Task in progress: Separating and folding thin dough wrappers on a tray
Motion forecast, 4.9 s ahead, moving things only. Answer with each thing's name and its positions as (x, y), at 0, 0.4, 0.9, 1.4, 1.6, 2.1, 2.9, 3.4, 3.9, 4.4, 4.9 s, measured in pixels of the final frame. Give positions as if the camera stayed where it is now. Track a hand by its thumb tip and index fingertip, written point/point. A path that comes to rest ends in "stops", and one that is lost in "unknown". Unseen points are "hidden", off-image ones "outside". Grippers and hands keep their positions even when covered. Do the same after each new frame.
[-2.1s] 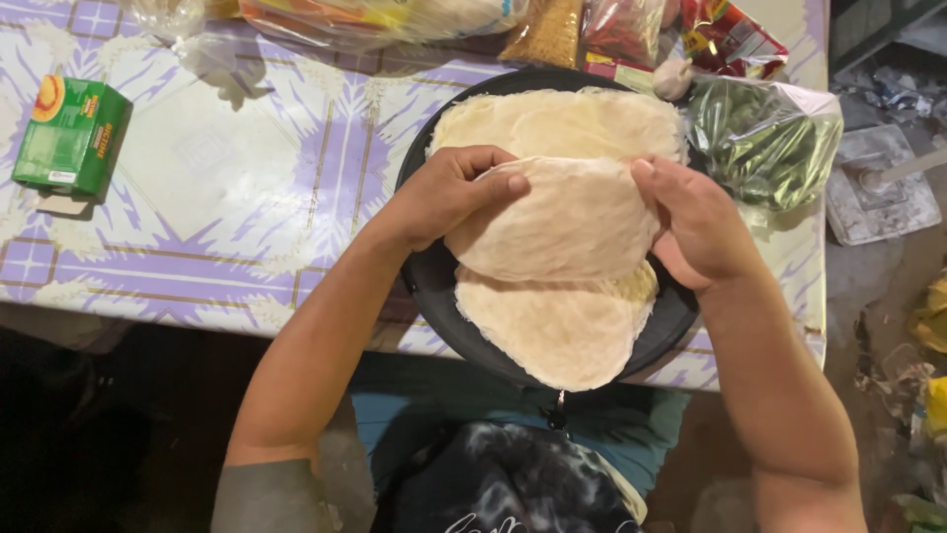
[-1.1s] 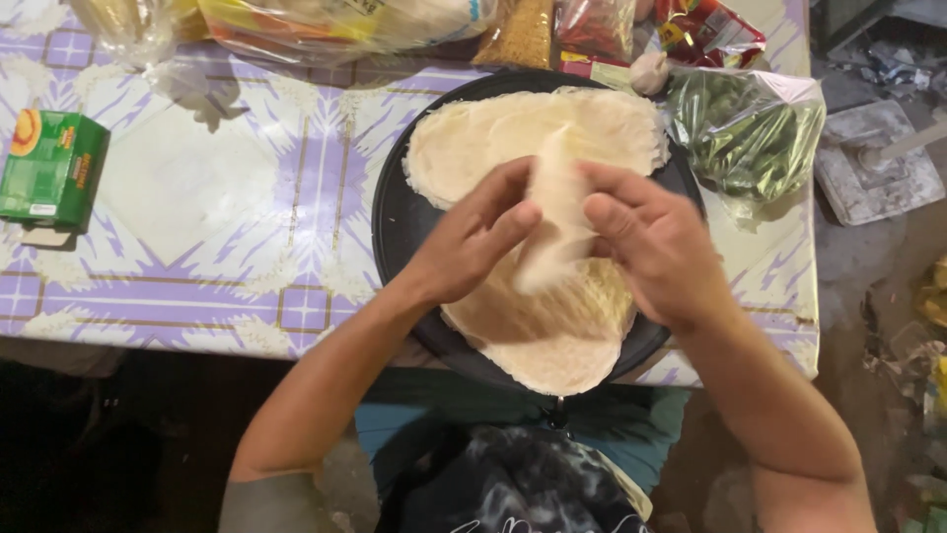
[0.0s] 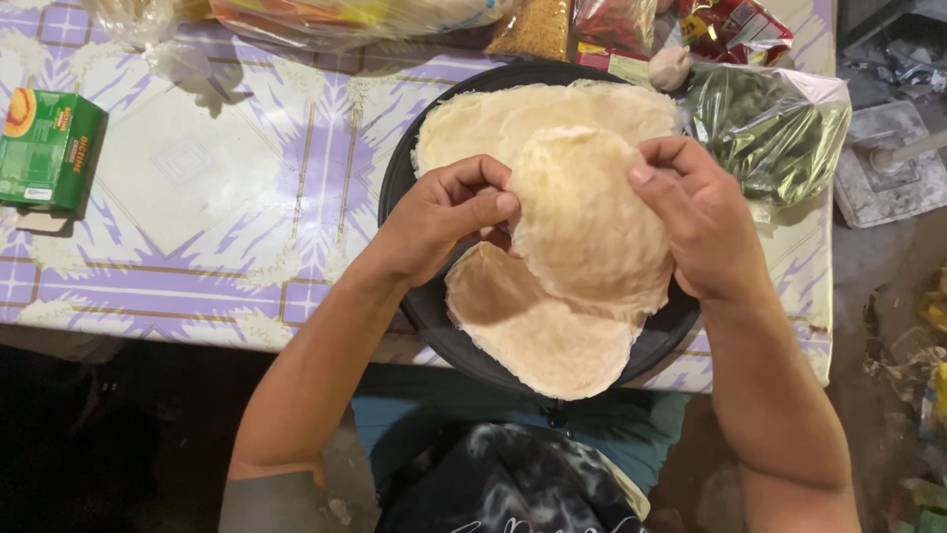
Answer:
stack of oval dough wrappers: (587, 219) (571, 235) (598, 214) (553, 240) (550, 241) (516, 284) (564, 268) (577, 254) stops
left hand: (511, 200)/(519, 195) (510, 187)/(519, 186) (532, 236)/(538, 157) (530, 238)/(545, 165) (531, 235)/(548, 171) (497, 263)/(571, 203) (479, 289)/(501, 245) (489, 303)/(510, 256) (493, 307)/(510, 258) (490, 303)/(510, 258) (519, 318)/(514, 258)
right hand: (639, 166)/(639, 156) (603, 200)/(594, 174) (638, 171)/(648, 150) (585, 206)/(595, 198) (551, 246)/(556, 258) (546, 282)/(556, 186) (584, 221)/(596, 192) (498, 323)/(523, 302) (504, 326)/(525, 313) (523, 308)/(518, 308) (523, 296)/(518, 300)

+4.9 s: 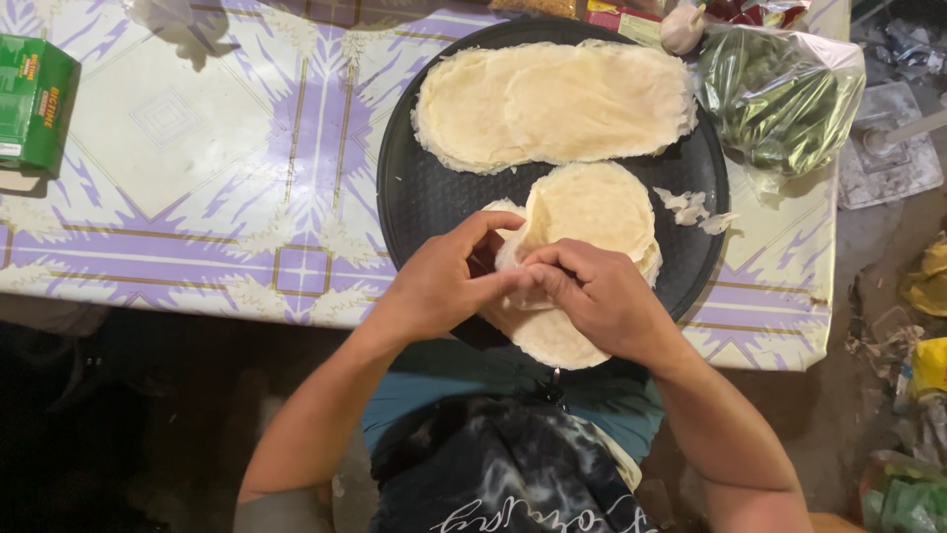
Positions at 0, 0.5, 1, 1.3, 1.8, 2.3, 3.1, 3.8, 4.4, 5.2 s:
stack of oval dough wrappers: (586, 219) (588, 215) (588, 212) (587, 207) (596, 205) (597, 202) (578, 221) (576, 224) (570, 227) (580, 233)
thin translucent dough wrapper: (516, 269) (522, 275) (519, 270) (529, 268) (527, 268) (536, 267) (562, 282) (569, 281) (571, 281) (571, 315)
left hand: (525, 285)/(520, 224) (510, 270)/(516, 221) (507, 268)/(520, 223) (508, 268)/(513, 219) (521, 243)/(526, 223) (526, 258)/(538, 219) (548, 253)/(544, 238) (534, 267)/(530, 254) (547, 251)/(551, 220) (570, 283)/(557, 214)
right hand: (530, 262)/(524, 267) (540, 264)/(538, 249) (534, 266)/(533, 235) (554, 245)/(549, 235) (538, 257)/(538, 241) (554, 241)/(554, 232) (572, 277)/(579, 249) (585, 242)/(591, 238) (592, 255)/(593, 240) (589, 247)/(592, 244)

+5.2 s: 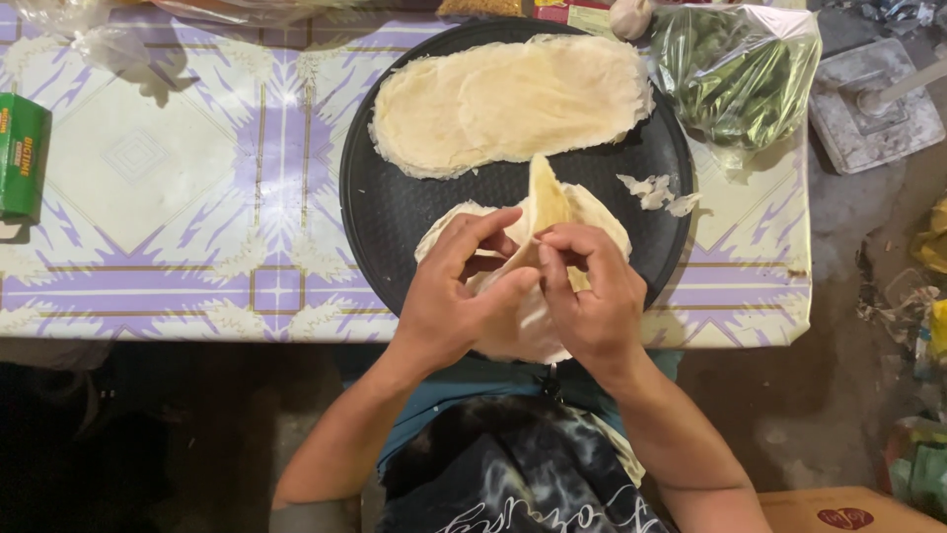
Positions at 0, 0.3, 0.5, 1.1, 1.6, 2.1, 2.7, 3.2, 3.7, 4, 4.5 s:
stack of oval dough wrappers: (536, 227) (511, 251) (515, 250) (516, 265) (502, 265) (502, 272) (495, 262) (488, 228) (462, 217) (446, 212) (427, 216)
thin translucent dough wrapper: (534, 308) (544, 280) (544, 273) (547, 275) (554, 252) (559, 261) (566, 238) (607, 206) (602, 208) (616, 199) (618, 195)
left hand: (528, 276)/(512, 209) (510, 248)/(516, 215) (516, 252)/(520, 218) (500, 261)/(515, 219) (490, 239)/(506, 226) (495, 238)/(515, 224) (485, 221)/(497, 212) (429, 199)/(439, 196) (393, 192)/(406, 188) (360, 186)/(375, 183) (327, 195)/(341, 168)
right hand: (547, 239)/(549, 236) (571, 234)/(571, 229) (560, 238)/(554, 218) (561, 230)/(571, 228) (587, 224)/(583, 222) (581, 224)/(589, 219) (595, 212)/(599, 208) (685, 185)/(658, 175) (690, 179)/(659, 162) (713, 175)/(687, 156) (712, 167)/(692, 149)

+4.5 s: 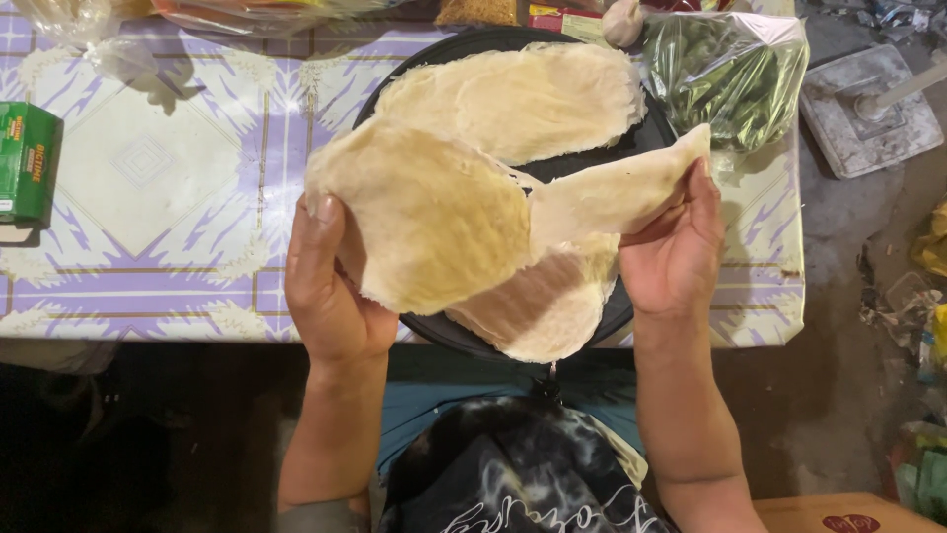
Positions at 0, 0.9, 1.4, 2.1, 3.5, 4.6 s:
stack of oval dough wrappers: (423, 216) (469, 251) (492, 306) stops
thin translucent dough wrapper: (613, 197) (657, 172) (540, 180) (482, 263) (559, 240) (555, 250)
left hand: (327, 197)/(341, 171) (424, 198)/(430, 186) (461, 222)/(502, 175) (432, 206)/(469, 167) (543, 239)/(551, 230) (566, 251)/(572, 237)
right hand: (704, 169)/(683, 151) (731, 136)/(704, 113) (545, 200)/(558, 175) (546, 294)/(520, 255) (589, 205)/(601, 180) (577, 241)/(583, 247)

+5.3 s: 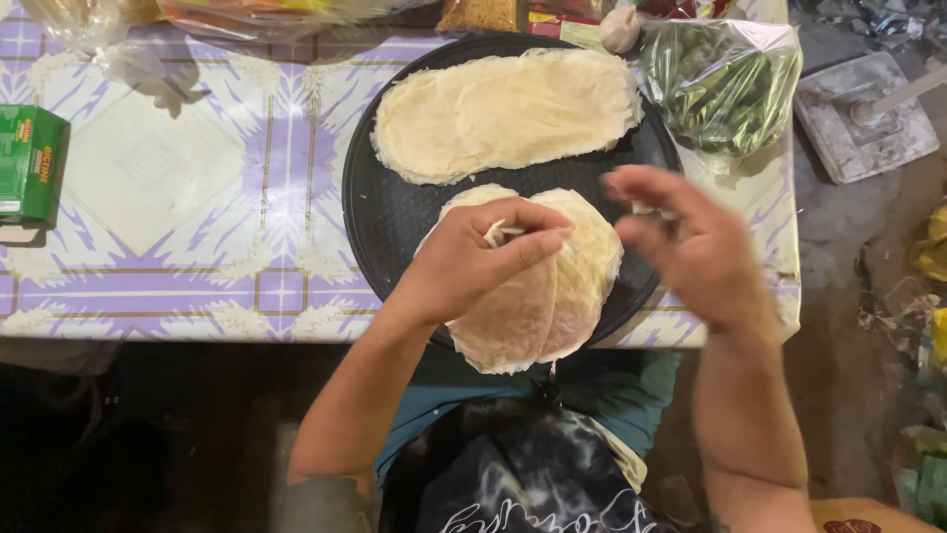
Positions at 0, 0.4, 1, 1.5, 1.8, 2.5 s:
thin translucent dough wrapper: (511, 234) (541, 228) (527, 201) (554, 147) (492, 117) (474, 113)
left hand: (558, 240)/(568, 231) (502, 213)/(505, 158) (443, 176)/(437, 154) (462, 135)/(478, 109) (406, 86)/(409, 50) (386, 97)/(396, 72)
right hand: (620, 229)/(615, 179) (587, 222)/(581, 230) (603, 207)/(609, 188) (659, 110)/(652, 111) (567, 55)/(564, 64) (540, 85)/(537, 77)

